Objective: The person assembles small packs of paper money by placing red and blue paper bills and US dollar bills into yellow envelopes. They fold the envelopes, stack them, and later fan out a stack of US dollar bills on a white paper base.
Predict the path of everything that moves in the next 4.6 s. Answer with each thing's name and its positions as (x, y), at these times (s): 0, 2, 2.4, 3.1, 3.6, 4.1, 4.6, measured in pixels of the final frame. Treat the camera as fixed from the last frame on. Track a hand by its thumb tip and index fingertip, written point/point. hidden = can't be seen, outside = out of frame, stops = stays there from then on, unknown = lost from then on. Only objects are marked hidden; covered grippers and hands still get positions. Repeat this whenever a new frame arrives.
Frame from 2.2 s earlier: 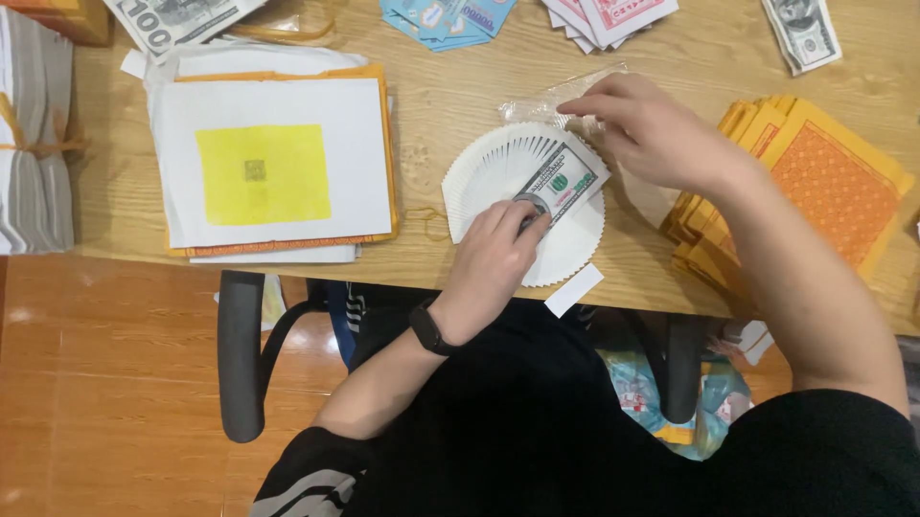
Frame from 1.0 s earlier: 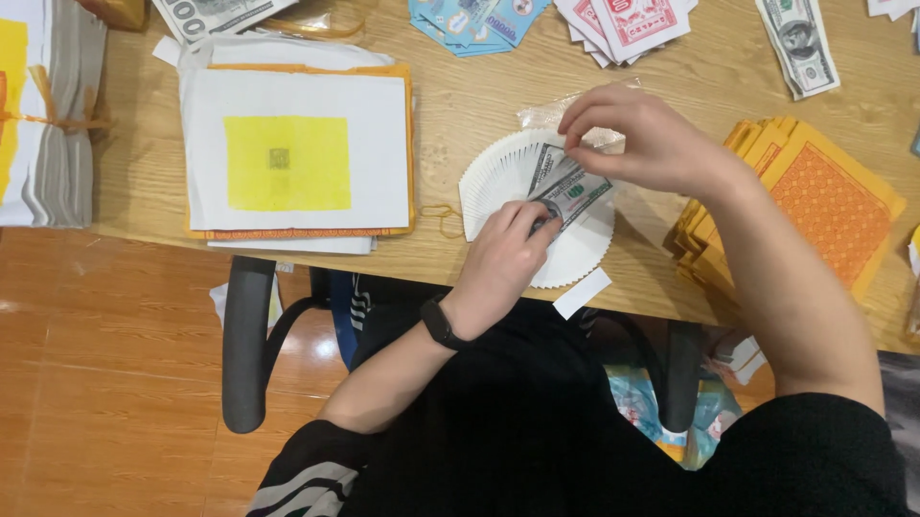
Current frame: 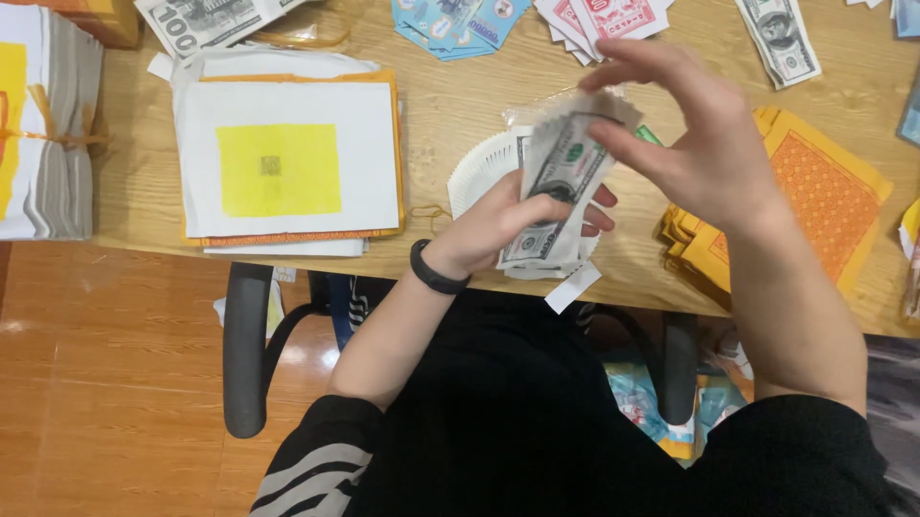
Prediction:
fanned stack of US dollar bills: (500, 180) (500, 180) (500, 180) (521, 193) (554, 177) (569, 163) (549, 175)
small bunch of US dollar bills: (563, 184) (774, 25) stops
left hand: (570, 206)/(601, 180) (555, 201)/(574, 181) (542, 219)/(556, 211) (532, 233)/(542, 215) (521, 235)/(517, 223) (559, 189)/(538, 149) (544, 196)/(531, 165)

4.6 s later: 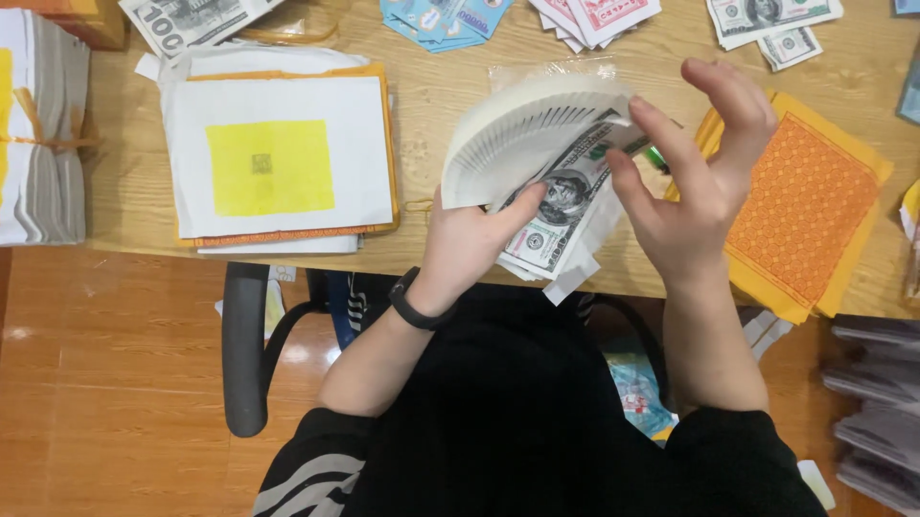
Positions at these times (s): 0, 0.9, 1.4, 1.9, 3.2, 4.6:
fanned stack of US dollar bills: (542, 165) (539, 176) (538, 171) (538, 168) (520, 160) (499, 186)
small bunch of US dollar bills: (563, 201) (559, 219) (558, 220) (556, 219) (547, 214) (545, 192)
left hand: (538, 187)/(524, 156) (536, 198)/(529, 167) (535, 194)/(525, 163) (533, 192)/(524, 159) (526, 186)/(518, 140) (554, 245)/(588, 198)
right hand: (617, 134)/(631, 104) (597, 126)/(614, 98) (601, 125)/(618, 103) (610, 131)/(620, 135) (577, 233)/(587, 156) (602, 177)/(578, 118)

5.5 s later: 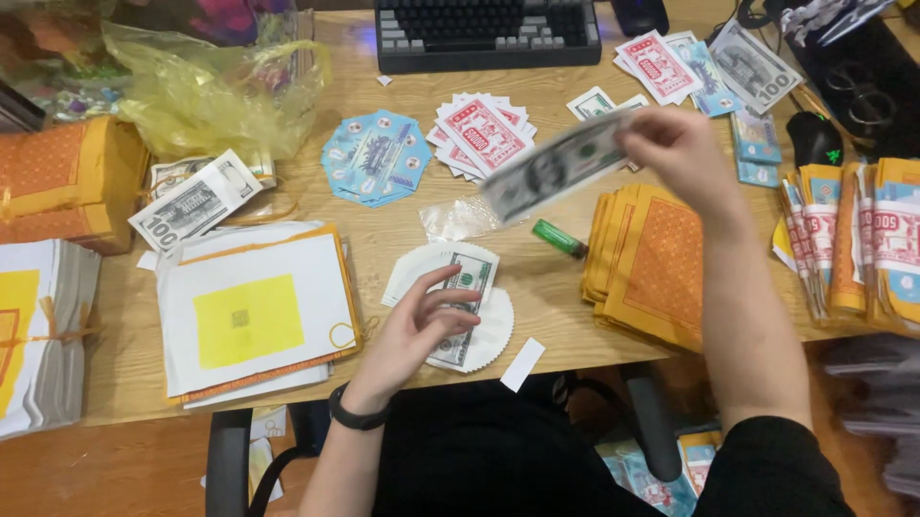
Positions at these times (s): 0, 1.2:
small bunch of US dollar bills: (561, 164) (612, 124)
left hand: (455, 321)/(457, 268) (456, 310)/(468, 311)
right hand: (619, 148)/(613, 133) (637, 65)/(641, 61)

